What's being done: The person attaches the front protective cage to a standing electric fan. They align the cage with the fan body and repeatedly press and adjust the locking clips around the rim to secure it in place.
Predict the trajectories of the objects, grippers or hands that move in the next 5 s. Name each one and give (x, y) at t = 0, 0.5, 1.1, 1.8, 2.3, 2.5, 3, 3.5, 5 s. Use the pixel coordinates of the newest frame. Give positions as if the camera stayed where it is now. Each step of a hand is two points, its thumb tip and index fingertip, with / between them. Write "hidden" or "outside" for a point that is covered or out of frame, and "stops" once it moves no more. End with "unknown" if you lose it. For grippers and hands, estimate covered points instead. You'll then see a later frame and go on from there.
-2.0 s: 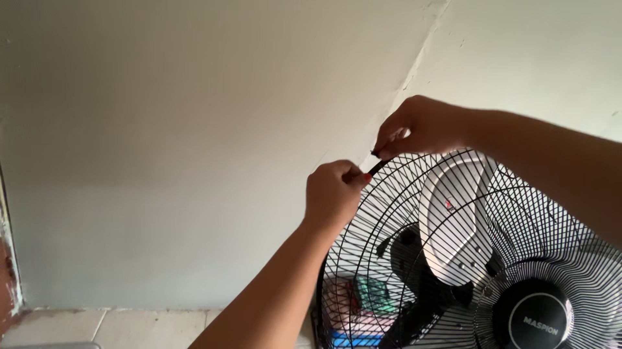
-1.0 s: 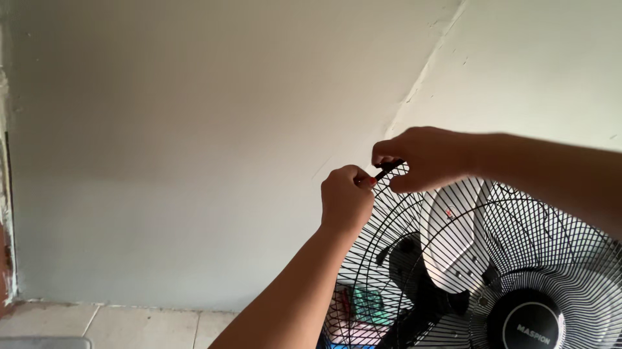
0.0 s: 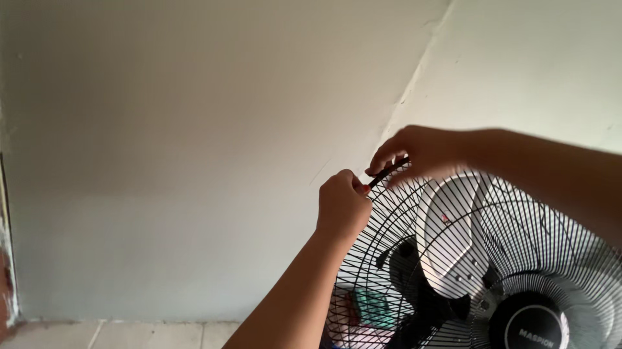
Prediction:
black wire front fan cage: (530, 328) (528, 327) (538, 321) (544, 319) (544, 322) (545, 322) (543, 333) (546, 338) (555, 307)
left hand: (361, 190)/(362, 192) (365, 185)/(367, 177) (383, 172)/(379, 194) (370, 180)/(379, 177) (375, 182)/(380, 189) (374, 168)/(365, 189) (359, 203)/(357, 209) (355, 209)/(361, 212) (369, 203)/(366, 212)
right hand: (385, 178)/(370, 172) (391, 168)/(392, 170) (394, 164)/(399, 168) (395, 163)/(396, 166) (390, 171)/(384, 174) (385, 172)/(379, 176) (375, 173)/(378, 172) (365, 177)/(379, 176) (375, 188)/(397, 181)

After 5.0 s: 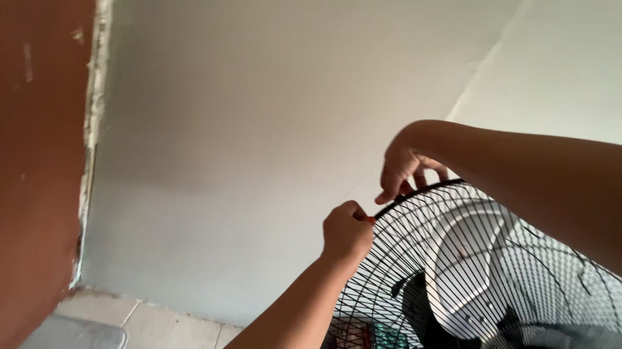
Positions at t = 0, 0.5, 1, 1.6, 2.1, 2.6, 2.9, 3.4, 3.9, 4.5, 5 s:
black wire front fan cage: (544, 344) outside outside (527, 341) (506, 327) (459, 308) (449, 304) (451, 284) (497, 292) (488, 285) (476, 277)
left hand: (371, 219)/(367, 227) (367, 215)/(369, 221) (366, 210)/(369, 213) (371, 187)/(341, 185) (366, 207)/(342, 230) (278, 288)/(283, 292) (268, 302)/(272, 300) outside outside outside outside
right hand: (376, 205)/(401, 202) (390, 189)/(394, 189) (390, 196)/(397, 192) outside outside outside outside outside outside outside outside

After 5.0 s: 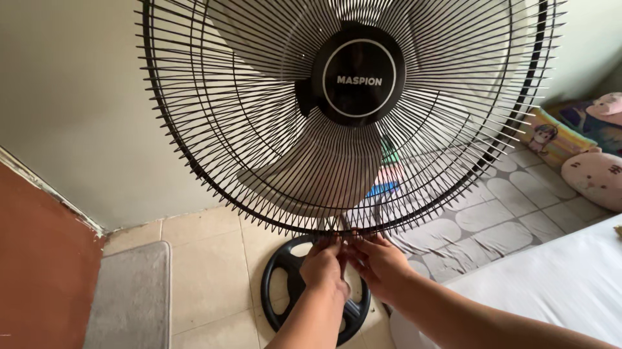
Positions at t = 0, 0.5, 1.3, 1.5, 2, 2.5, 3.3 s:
black wire front fan cage: (359, 78) (357, 95) (349, 136) (346, 136) (349, 141) (339, 110) (332, 104)
left hand: (335, 241)/(330, 235) (260, 243)/(285, 242) outside outside outside (327, 34)/outside (360, 192)/(324, 116)
right hand: (360, 238)/(358, 235) (378, 248)/(374, 242) outside outside outside (321, 20)/outside (367, 182)/(369, 135)

